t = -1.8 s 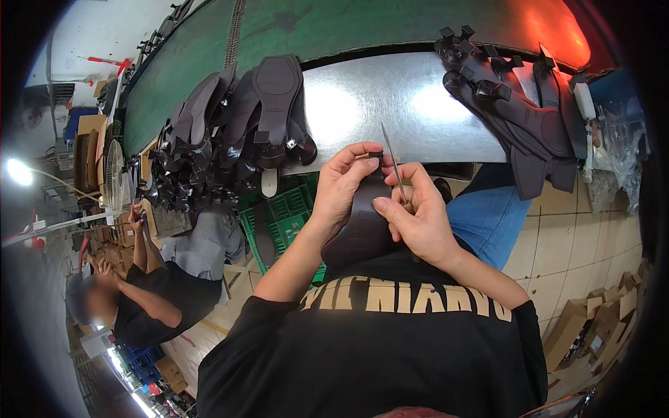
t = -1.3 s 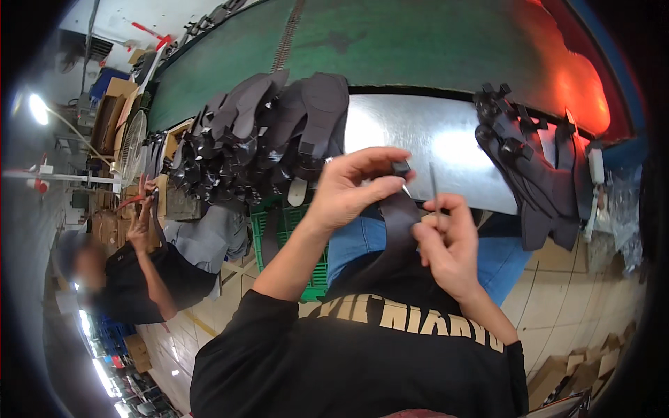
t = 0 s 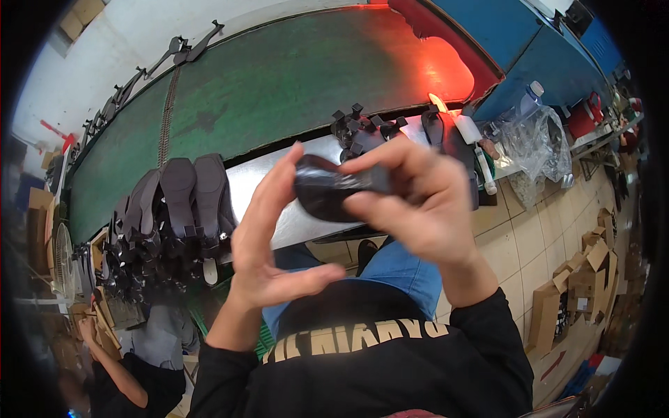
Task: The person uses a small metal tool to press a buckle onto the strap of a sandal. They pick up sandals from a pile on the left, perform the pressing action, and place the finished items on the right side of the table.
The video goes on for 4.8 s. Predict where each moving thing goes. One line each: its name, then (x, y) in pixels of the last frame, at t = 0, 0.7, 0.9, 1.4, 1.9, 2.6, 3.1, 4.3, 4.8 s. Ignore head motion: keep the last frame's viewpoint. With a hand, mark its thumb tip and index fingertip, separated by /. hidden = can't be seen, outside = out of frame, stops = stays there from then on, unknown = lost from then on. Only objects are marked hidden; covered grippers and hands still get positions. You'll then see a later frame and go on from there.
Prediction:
thin metal file tool: hidden (453, 136) (466, 131) (477, 188) (367, 216) (330, 246) (341, 243) (347, 242) (390, 184)
dark heeled sandal sole: (340, 190) (309, 259) (309, 254) (319, 277) (320, 276) (335, 285) (338, 286) (342, 286) (196, 180)
dark heeled sandal sole: (456, 141) (448, 119) (452, 109) (427, 177) stops
left hand: (336, 259)/(289, 166) (297, 214)/(302, 197) (301, 211)/(295, 178) (326, 272)/(330, 211) (320, 262)/(322, 226) (341, 292)/(334, 237) (344, 297)/(343, 248) (340, 281)/(350, 249) (167, 236)/(156, 226)
right hand: (356, 193)/(355, 160) (465, 153)/(466, 138) (474, 139)/(473, 124) (460, 198)/(459, 188) (380, 233)/(365, 209) (346, 261)/(335, 226) (355, 257)/(339, 234) (363, 256)/(345, 236) (439, 151)/(434, 136)

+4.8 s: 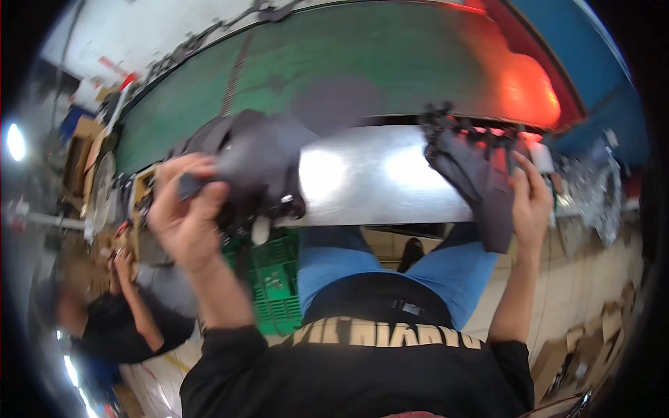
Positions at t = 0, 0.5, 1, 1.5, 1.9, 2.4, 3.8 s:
thin metal file tool: (464, 190) (500, 153) (512, 151) (543, 151) (428, 214) (410, 216) (487, 173)
dark heeled sandal sole: (277, 136) (272, 151) (283, 153) stops
dark heeled sandal sole: (495, 193) (492, 196) (495, 200) (506, 189) (388, 242) (368, 260) (347, 241)
left hand: (235, 186)/(223, 173) (239, 184)/(216, 152) (368, 199)/(363, 170) (408, 237)/(415, 201) (405, 216)/(418, 171) (379, 225)/(398, 205) (326, 195)/(330, 168)
right hand: (517, 171)/(515, 154) (486, 178)/(508, 168) (497, 176)/(511, 157) (514, 168)/(525, 150) (412, 226)/(417, 221) (417, 235)/(407, 215) (488, 192)/(483, 172)

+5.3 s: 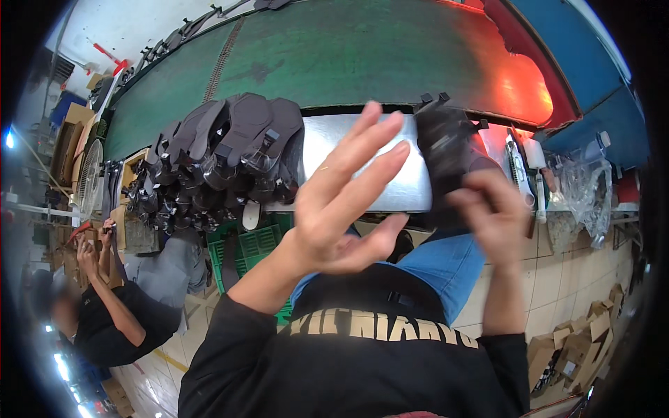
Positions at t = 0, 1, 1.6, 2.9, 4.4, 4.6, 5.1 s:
thin metal file tool: hidden (418, 203) (399, 231) (509, 137) (401, 225) (403, 227) (406, 233)
dark heeled sandal sole: (447, 162) (376, 251) (382, 266) (264, 139) (276, 123) stops
dark heeled sandal sole: hidden hidden hidden (481, 148) (365, 235) (370, 241) (391, 265)
left hand: (391, 207)/(403, 142) (384, 252)/(391, 204) (388, 268)/(401, 232) (226, 133)/(198, 105) (380, 184)/(392, 162) (382, 188)/(393, 170) (389, 188)/(420, 224)
right hand: (460, 196)/(469, 188) (424, 226)/(418, 207) (410, 247)/(404, 213) (492, 163)/(500, 161) (377, 244)/(383, 244) (393, 243)/(392, 246) (419, 252)/(422, 207)

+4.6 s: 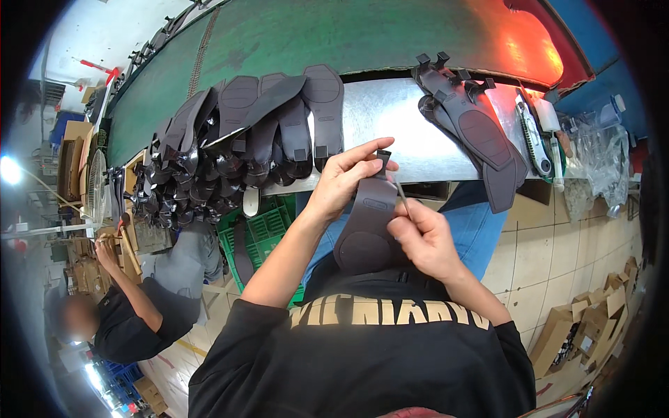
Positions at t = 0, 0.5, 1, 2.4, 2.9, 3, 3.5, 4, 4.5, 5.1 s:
thin metal file tool: (403, 201) (408, 207) (402, 222) (396, 235) (392, 236) (391, 233) (397, 233) (426, 200) (485, 112) (487, 86)
dark heeled sandal sole: (370, 219) (393, 244) (384, 262) (375, 276) (378, 269) (378, 271) (382, 276) (374, 262) (294, 85) (300, 125)
left hand: (377, 160)/(388, 140) (381, 161)/(424, 196) (379, 190)/(404, 224) (373, 222)/(382, 248) (370, 214)/(389, 238) (370, 215)/(390, 238) (381, 230)/(398, 238) (396, 225)/(408, 232) (284, 147)/(258, 130) (367, 162)/(342, 107)
right hand: (394, 220)/(394, 223) (425, 227)/(424, 177) (411, 241)/(405, 205) (403, 256)/(393, 226) (399, 252)/(393, 216) (400, 252)/(393, 217) (406, 252)/(393, 224) (434, 223)/(416, 206) (478, 143)/(496, 113) (482, 122)/(492, 110)

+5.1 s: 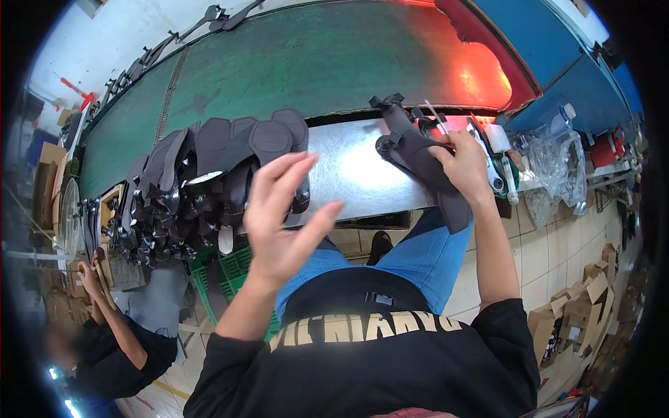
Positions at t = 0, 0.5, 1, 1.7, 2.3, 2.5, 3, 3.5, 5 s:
thin metal file tool: (439, 121) (421, 207) (405, 224) (371, 260) (373, 268) (373, 269) (374, 271) (371, 269) hidden
dark heeled sandal sole: (420, 152) (378, 219) (338, 271) (332, 289) (335, 310) (334, 311) (328, 307) (324, 309) (369, 216)
left hand: (333, 199)/(311, 154) (383, 154)/(378, 122) (369, 216)/(386, 213) (349, 212)/(378, 249) (366, 275)/(366, 262) (370, 277)/(369, 265) (361, 256)/(371, 262) (366, 265)/(373, 275) (354, 165)/(360, 135)
right hand: (435, 154)/(444, 142) (396, 233)/(398, 229) (404, 249)/(396, 229) (380, 279)/(380, 240) (380, 285)/(373, 258) (381, 286)/(373, 259) (378, 285)/(375, 251) (377, 285)/(370, 259) (395, 197)/(387, 188)

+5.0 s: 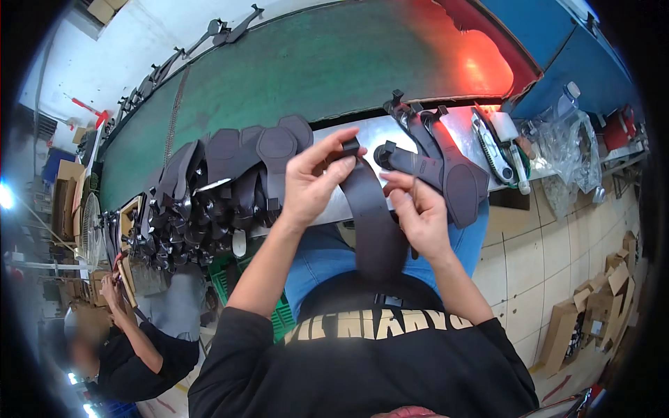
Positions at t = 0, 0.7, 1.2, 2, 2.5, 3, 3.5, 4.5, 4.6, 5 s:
thin metal file tool: hidden (429, 200) (407, 196) (408, 192) hidden hidden hidden (302, 255) (305, 258) (313, 266)
dark heeled sandal sole: (371, 214) (375, 249) (362, 257) (341, 253) (307, 255) (245, 271) (191, 298) (154, 302) (149, 306) (136, 316)
left hand: (354, 165)/(357, 135) (372, 195)/(382, 183) (370, 206)/(385, 198) (343, 196)/(353, 165) (261, 213)/(252, 169) (221, 281)/(181, 227) (194, 292)/(165, 263) (130, 279)/(126, 277) (129, 278)/(122, 274) (120, 279)/(115, 280)
right hand: (396, 194)/(389, 186) (403, 210)/(399, 201) (385, 213)/(379, 195) (384, 203)/(385, 181) (356, 292)/(353, 280) (306, 282)/(289, 272) (282, 283)/(255, 270) (316, 260)/(305, 255) (321, 262)/(312, 255) (324, 269)/(321, 261)

